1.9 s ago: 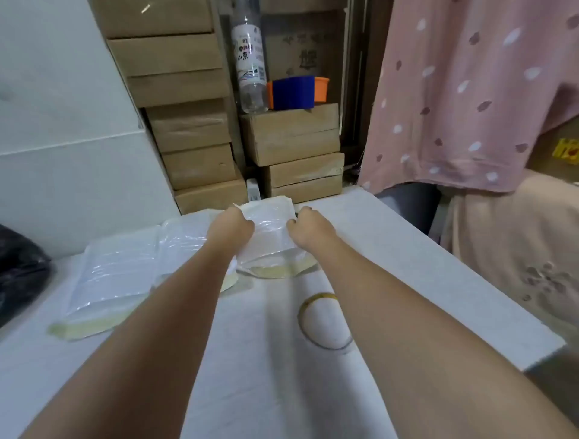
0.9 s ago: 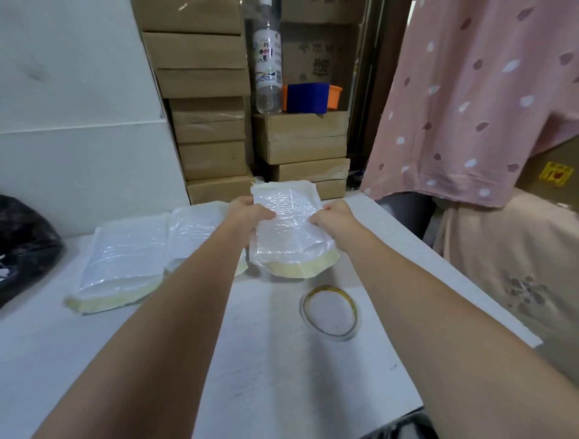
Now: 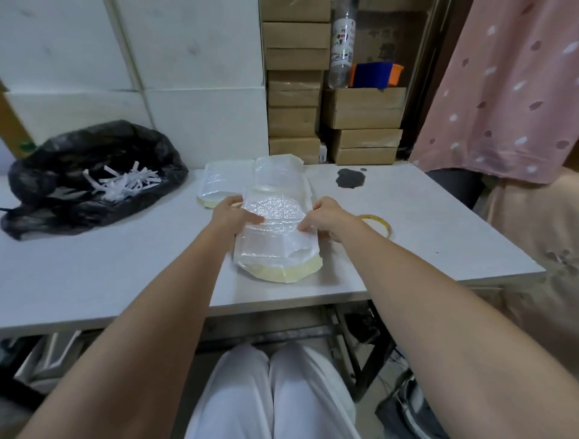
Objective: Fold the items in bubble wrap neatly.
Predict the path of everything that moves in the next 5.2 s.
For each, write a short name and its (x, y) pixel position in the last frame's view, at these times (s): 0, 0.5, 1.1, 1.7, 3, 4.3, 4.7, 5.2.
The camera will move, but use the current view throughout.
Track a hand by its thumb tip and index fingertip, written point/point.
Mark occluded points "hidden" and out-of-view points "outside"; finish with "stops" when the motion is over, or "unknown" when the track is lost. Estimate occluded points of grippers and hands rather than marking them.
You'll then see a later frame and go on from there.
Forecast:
white bubble wrap pouch: (277, 235) (267, 246) (271, 247) (269, 245) (272, 225) (270, 224) (269, 223) (268, 229)
left hand: (264, 222)/(251, 200) (251, 235)/(232, 215) (234, 237)/(234, 210) (250, 279)/(255, 256) (245, 207)/(240, 229) (245, 217)/(240, 214) (246, 220)/(245, 215) (238, 221)/(247, 216)
right hand: (300, 227)/(308, 215) (285, 242)/(298, 224) (301, 238)/(309, 221) (301, 272)/(287, 254) (293, 207)/(306, 215) (298, 211)/(301, 206) (288, 208)/(292, 213) (290, 223)/(286, 218)

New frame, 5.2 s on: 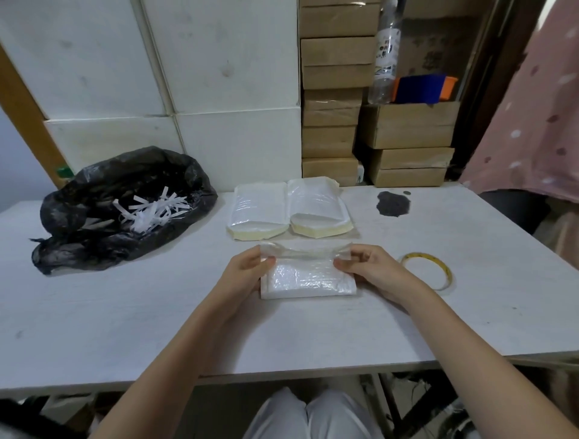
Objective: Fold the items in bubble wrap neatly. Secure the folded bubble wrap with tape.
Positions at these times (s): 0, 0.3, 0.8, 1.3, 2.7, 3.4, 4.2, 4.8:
white bubble wrap pouch: (307, 272) (310, 277) (313, 282) (313, 286) (310, 287) (289, 307) stops
tape roll with yellow core: (426, 272) (426, 272) (426, 272) (426, 272) (315, 240) (317, 251) (319, 256) (335, 260)
left hand: (272, 262)/(283, 256) (270, 267)/(283, 264) (260, 273)/(287, 274) (284, 277)/(287, 273) (281, 281)/(292, 281) (298, 257)/(292, 242) (287, 259)/(288, 260) (278, 270)/(281, 271)
right hand: (332, 265)/(327, 260) (337, 270)/(330, 263) (352, 270)/(329, 274) (336, 275)/(329, 267) (300, 243)/(327, 222) (297, 256)/(324, 239) (298, 277)/(329, 235) (298, 271)/(346, 237)

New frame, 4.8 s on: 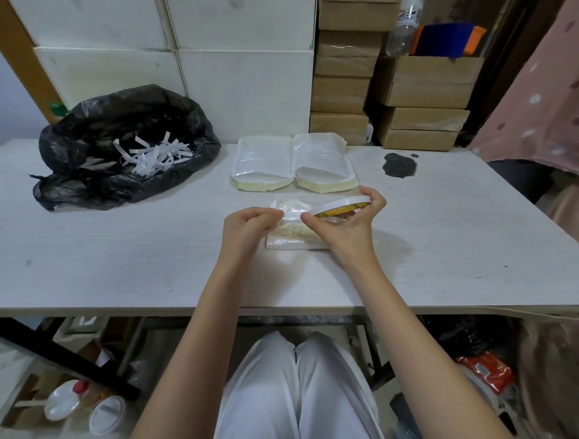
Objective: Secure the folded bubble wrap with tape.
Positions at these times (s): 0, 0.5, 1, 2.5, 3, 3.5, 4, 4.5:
white bubble wrap pouch: (292, 230) (292, 230) (292, 230) (288, 222) (304, 224) (317, 221) (322, 221) (324, 220)
tape roll with yellow core: (340, 209) (334, 214) (321, 217) (339, 219) (357, 212) (356, 221) (374, 213) (376, 224)
left hand: (284, 215)/(286, 216) (278, 223)/(279, 227) (270, 229)/(272, 231) (297, 252)/(299, 237) (294, 252)/(297, 235) (305, 251)/(296, 240) (319, 254)/(313, 231) (326, 253)/(324, 234)
right hand: (303, 218)/(353, 188) (297, 223)/(347, 188) (291, 232)/(335, 196) (304, 225)/(356, 197) (326, 219)/(372, 187) (324, 226)/(370, 203) (343, 218)/(387, 193) (347, 223)/(388, 210)

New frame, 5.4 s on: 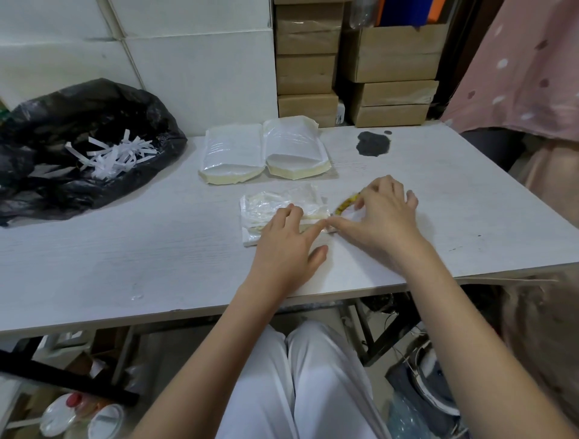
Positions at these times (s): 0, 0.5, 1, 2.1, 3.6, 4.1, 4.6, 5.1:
white bubble wrap pouch: (282, 208) (282, 209) (280, 211) (279, 204) (256, 204) (255, 204) (307, 209) (283, 215)
white tape backing strip: hidden hidden hidden hidden hidden hidden (309, 207) (252, 217)
left hand: (319, 248)/(314, 230) (327, 242)/(318, 226) (331, 237)/(317, 224) (315, 215)/(314, 210) (322, 203)/(315, 209) (313, 202)/(315, 209) (294, 202)/(298, 211) (221, 194)/(228, 198)
right hand: (326, 217)/(355, 207) (334, 220)/(331, 219) (338, 221)/(335, 223) (331, 205)/(330, 222) (329, 211)/(323, 216) (327, 210)/(321, 216) (327, 210)/(325, 220) (335, 208)/(331, 214)

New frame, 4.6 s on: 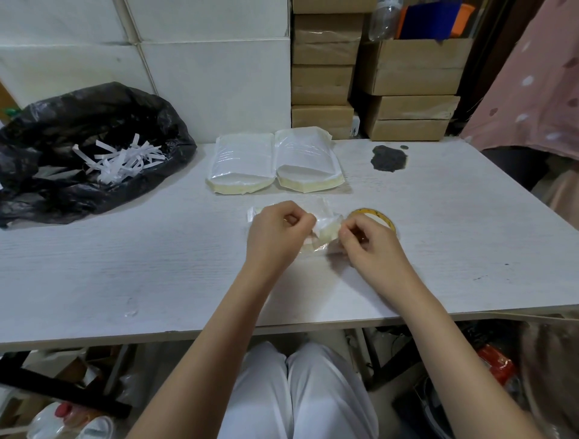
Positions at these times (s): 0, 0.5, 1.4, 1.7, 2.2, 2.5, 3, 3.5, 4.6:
white bubble wrap pouch: (318, 226) (292, 231) (291, 231) (291, 231) (292, 234) (290, 227) (292, 230) (286, 233) (287, 231)
white tape backing strip: (322, 225) (262, 234) (164, 241) (160, 243) (151, 245) stops
left hand: (305, 218)/(309, 228) (227, 206)/(235, 211) (141, 219)/(144, 209) (170, 201)/(163, 165) (273, 222)/(279, 225) (251, 200)/(244, 223) (247, 209)/(236, 200) (290, 223)/(285, 197) (275, 217)/(270, 220)
right hand: (340, 228)/(338, 239) (348, 227)/(344, 232) (349, 232)/(342, 238) (349, 231)/(342, 239) (319, 224)/(324, 203) (319, 197)/(333, 205) (322, 197)/(336, 189) (283, 215)/(290, 195) (302, 211)/(325, 214)

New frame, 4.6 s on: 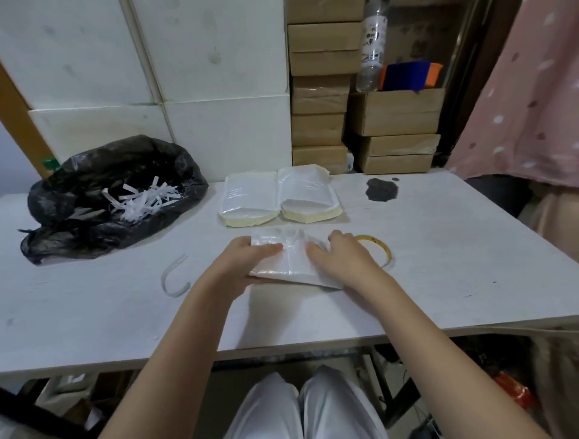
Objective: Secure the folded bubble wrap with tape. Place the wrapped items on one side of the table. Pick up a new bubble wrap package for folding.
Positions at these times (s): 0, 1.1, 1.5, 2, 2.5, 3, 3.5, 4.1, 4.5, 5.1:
white bubble wrap pouch: (294, 257) (370, 178) (373, 182) stops
white bubble wrap pouch: (308, 193) (308, 193) (311, 193) (311, 193) (310, 196) (299, 267) (304, 282) (307, 287) (299, 258) (300, 239)
left hand: (283, 245)/(279, 248) (356, 173)/(346, 169) (289, 166)/(284, 171) (297, 183)/(290, 189) (295, 190)/(285, 192) (276, 249)/(254, 241) (271, 272)/(284, 264) (267, 308)/(290, 271) (272, 285)/(286, 275) (266, 225)/(266, 253)
right hand: (307, 239)/(328, 241) (385, 177)/(390, 177) (332, 165)/(336, 173) (316, 174)/(326, 180) (318, 179)/(335, 182) (317, 244)/(333, 228) (327, 266)/(326, 254) (348, 289)/(319, 270) (331, 278)/(323, 281) (324, 232)/(331, 245)

